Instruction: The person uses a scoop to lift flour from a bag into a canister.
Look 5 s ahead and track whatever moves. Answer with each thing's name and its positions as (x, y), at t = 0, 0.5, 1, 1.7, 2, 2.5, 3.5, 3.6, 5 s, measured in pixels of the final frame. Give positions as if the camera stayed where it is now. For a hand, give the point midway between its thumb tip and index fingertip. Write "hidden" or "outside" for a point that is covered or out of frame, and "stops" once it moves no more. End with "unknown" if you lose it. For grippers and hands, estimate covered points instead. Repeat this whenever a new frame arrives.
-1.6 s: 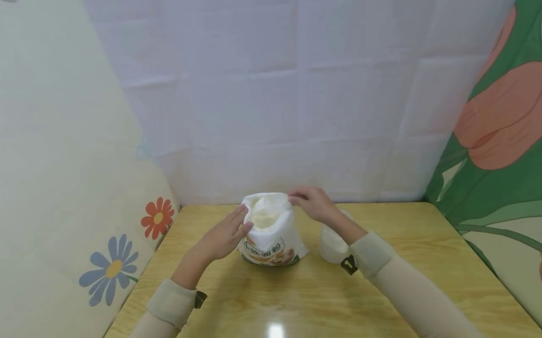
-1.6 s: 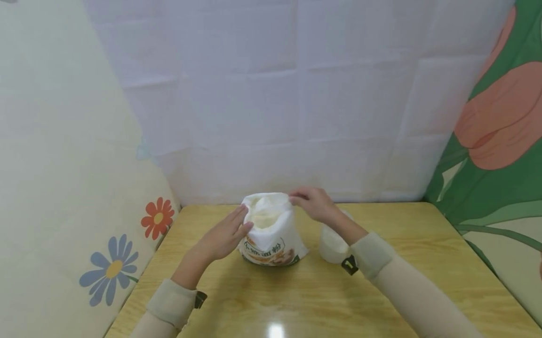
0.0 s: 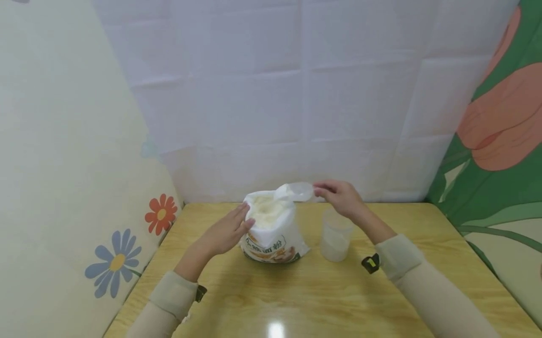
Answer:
translucent plastic scoop: (296, 192) (311, 190) (325, 188) (340, 194) (346, 196) (354, 205) (353, 209) (353, 208) (305, 192)
right hand: (317, 189) (333, 187) (348, 185) (364, 192) (371, 194) (378, 201) (370, 204) (369, 204) (324, 188)

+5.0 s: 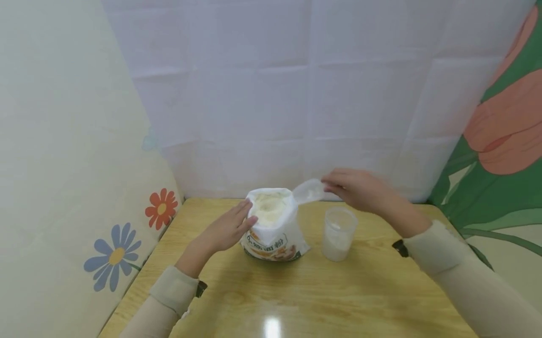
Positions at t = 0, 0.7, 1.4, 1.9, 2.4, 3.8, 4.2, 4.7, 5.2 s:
translucent plastic scoop: (309, 192) (283, 196) (278, 201) (271, 203) (268, 204) (275, 204) (278, 200) (282, 197) (289, 194)
right hand: (328, 188) (293, 193) (283, 199) (275, 196) (271, 203) (286, 198) (294, 194) (300, 192) (310, 189)

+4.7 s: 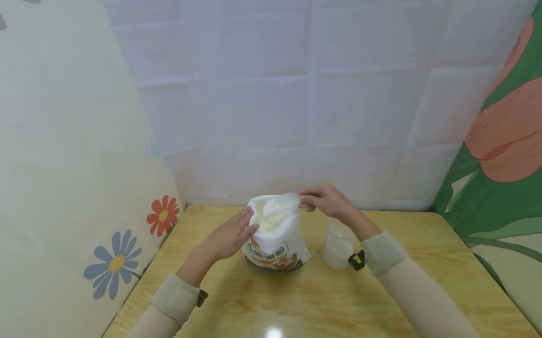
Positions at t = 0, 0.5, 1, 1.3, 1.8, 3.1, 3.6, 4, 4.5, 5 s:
translucent plastic scoop: (284, 204) (290, 200) (309, 197) (318, 196) (333, 197) (364, 207) (365, 215) (362, 217) (358, 220) (354, 221)
right hand: (301, 199) (311, 195) (330, 193) (342, 192) (358, 194) (391, 205) (390, 211) (384, 213) (376, 216) (370, 218)

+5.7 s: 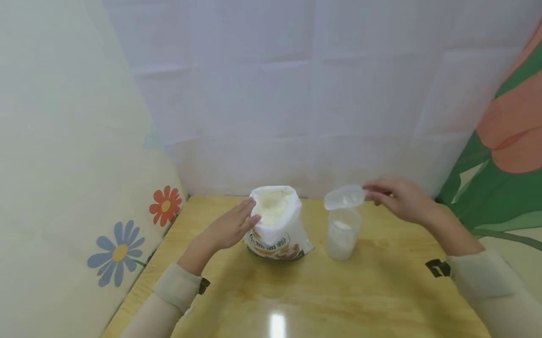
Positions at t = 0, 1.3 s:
translucent plastic scoop: (346, 197) (289, 191)
right hand: (368, 194) (301, 182)

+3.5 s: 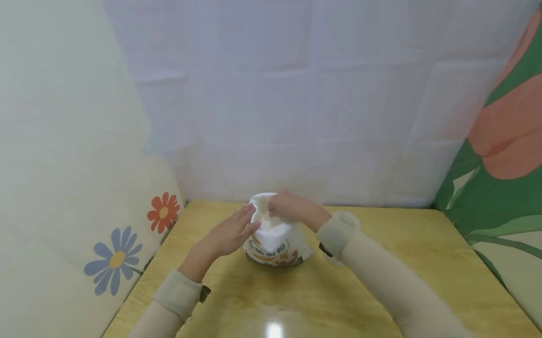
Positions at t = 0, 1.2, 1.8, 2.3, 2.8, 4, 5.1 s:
translucent plastic scoop: (270, 218) (275, 211) (281, 205) (287, 200) (301, 198) (334, 199) (356, 205)
right hand: (271, 216) (287, 204) (298, 197) (307, 192) (321, 192) (359, 196) (382, 203)

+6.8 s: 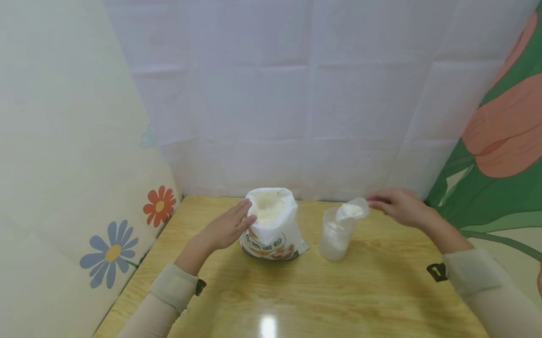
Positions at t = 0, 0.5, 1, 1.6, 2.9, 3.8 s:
translucent plastic scoop: (354, 210) (353, 211) (352, 210) (353, 207) (316, 188) (291, 189)
right hand: (372, 205) (369, 205) (366, 203) (367, 198) (333, 178) (303, 181)

